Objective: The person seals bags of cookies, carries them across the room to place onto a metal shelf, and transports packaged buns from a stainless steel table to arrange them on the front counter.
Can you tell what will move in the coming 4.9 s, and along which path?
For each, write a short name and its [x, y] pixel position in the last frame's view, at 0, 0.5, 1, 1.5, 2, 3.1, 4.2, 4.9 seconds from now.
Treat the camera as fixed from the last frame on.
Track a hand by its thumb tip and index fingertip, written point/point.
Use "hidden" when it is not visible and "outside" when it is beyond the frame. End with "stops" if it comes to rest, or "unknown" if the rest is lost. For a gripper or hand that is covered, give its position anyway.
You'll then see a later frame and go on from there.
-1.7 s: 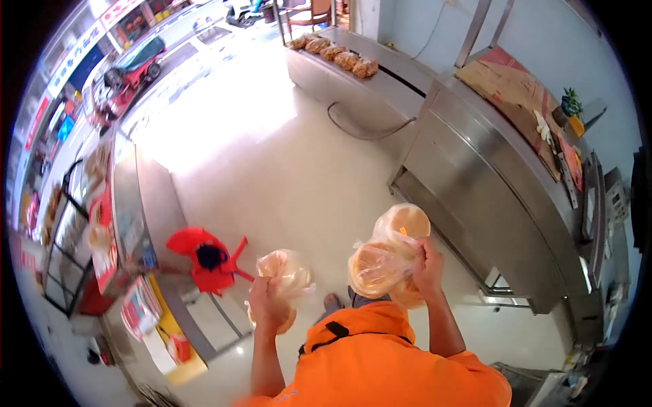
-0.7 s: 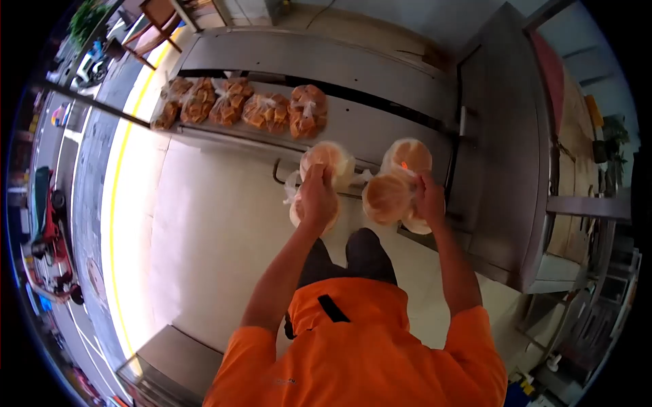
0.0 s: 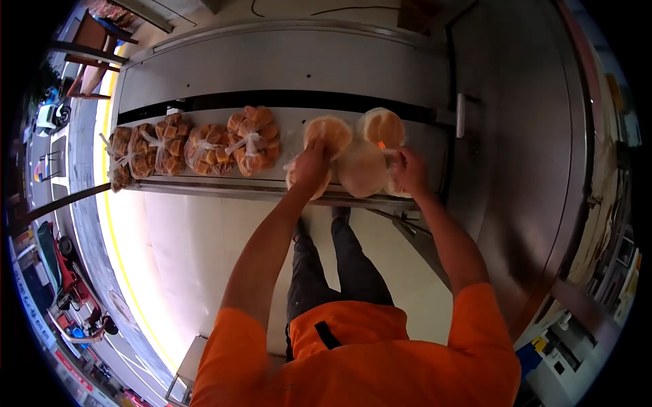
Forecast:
left hand: [329, 148]/[324, 145] [335, 163]/[334, 149] [312, 254]/[304, 240] [366, 298]/[359, 293] [459, 321]/[455, 318] [527, 339]/[528, 336] [574, 312]/[575, 310] [597, 280]/[597, 279]
right hand: [394, 154]/[396, 152] [404, 184]/[418, 167] [386, 339]/[395, 331] [383, 378]/[384, 376] [453, 382]/[453, 380] [520, 369]/[520, 368] [568, 323]/[568, 323] [590, 292]/[589, 292]

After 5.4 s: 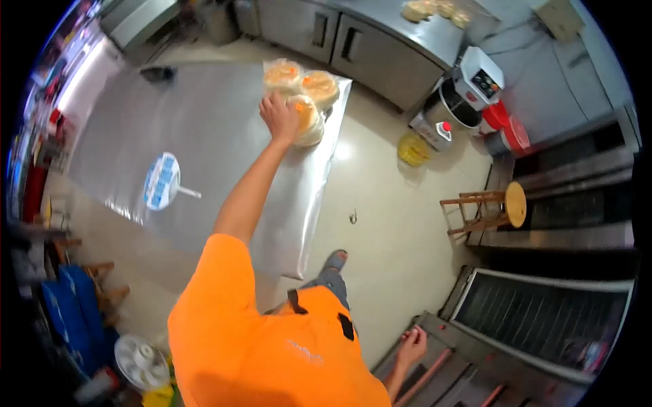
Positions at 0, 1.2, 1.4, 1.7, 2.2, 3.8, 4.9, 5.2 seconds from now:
bunch of three bags of buns with orange stickers: [301, 97] [301, 95] [302, 92] [305, 94] [302, 110] [392, 238] [232, 396] [155, 363]
left hand: [291, 101]/[279, 92] [287, 81]/[283, 78] [284, 83]/[282, 85] [296, 77]/[295, 81] [307, 85]/[299, 98] [420, 241]/[416, 252] outside [136, 370]/[143, 372]
right hand: [418, 332]/[416, 329] [337, 71]/[332, 70] [343, 68]/[340, 64] [338, 65]/[332, 64] [328, 93]/[326, 90] [360, 121]/[355, 123] [211, 249]/[204, 241] [177, 257]/[174, 250]

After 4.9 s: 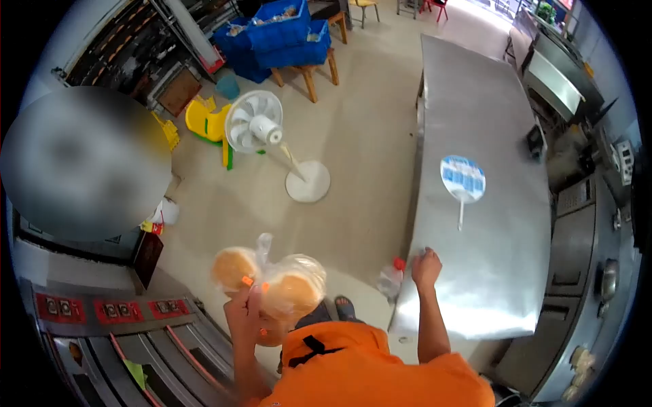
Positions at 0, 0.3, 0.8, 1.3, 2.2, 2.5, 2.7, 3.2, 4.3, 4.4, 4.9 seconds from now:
bunch of three bags of buns with orange stickers: [271, 287] [287, 165] [345, 72] [396, 28] outside outside outside outside outside stops
small sign stand with black base: [536, 142] [536, 142] [536, 142] [534, 142] [464, 28] [457, 12] outside outside outside outside outside
left hand: [255, 289]/[252, 301] [280, 156]/[277, 164] [338, 59]/[335, 64] [390, 13]/[384, 18] outside outside outside outside outside stops
right hand: [419, 256]/[427, 249] [409, 216]/[416, 212] [505, 141]/[522, 160] [537, 131]/[547, 150] [463, 18]/[476, 26] [457, 7]/[467, 9] outside outside outside outside outside

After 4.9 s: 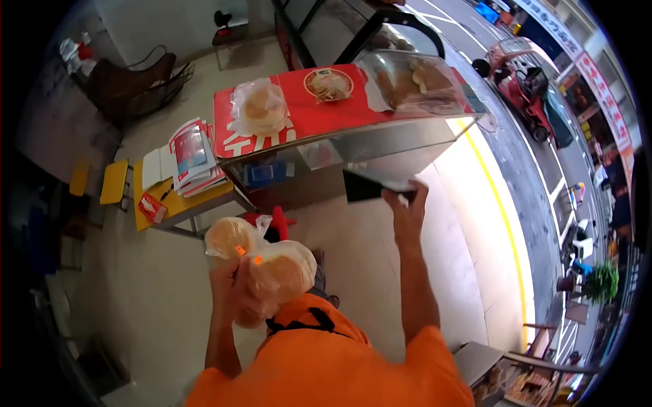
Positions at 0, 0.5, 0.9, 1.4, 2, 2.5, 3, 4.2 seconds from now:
bunch of three bags of buns with orange stickers: [259, 268] [255, 214] [250, 207] [218, 185] [218, 126] [237, 117] [238, 110] [235, 109]
small sign stand with black base: [373, 186] [330, 57] [323, 65] stops
single bag of round buns: [262, 109] [262, 109] [262, 109] [262, 109] [282, 92] [299, 80] [302, 88] [302, 88]
left hand: [246, 259]/[243, 272] [243, 204]/[247, 218] [232, 191]/[238, 207] [194, 159]/[199, 176] [209, 94]/[201, 108] [239, 81]/[232, 92] [233, 82]/[231, 92] [361, 331]/[366, 330]
right hand: [383, 192]/[407, 181] [329, 50]/[354, 47] [330, 62]/[342, 56] [302, 76]/[307, 54] [287, 91]/[288, 66] [295, 88]/[300, 65] [264, 104]/[265, 86] [276, 228]/[277, 229]

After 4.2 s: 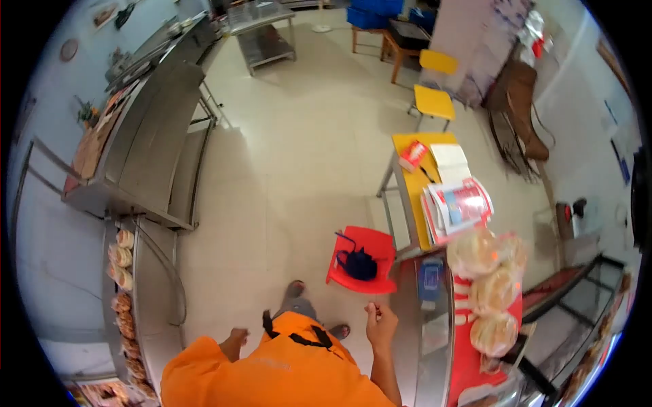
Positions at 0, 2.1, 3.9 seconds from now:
left hand: [250, 329]/[249, 333] [276, 43]/[272, 44] [437, 99]/[434, 101]
right hand: [372, 303]/[372, 302] [310, 22]/[311, 24] [499, 103]/[497, 104]

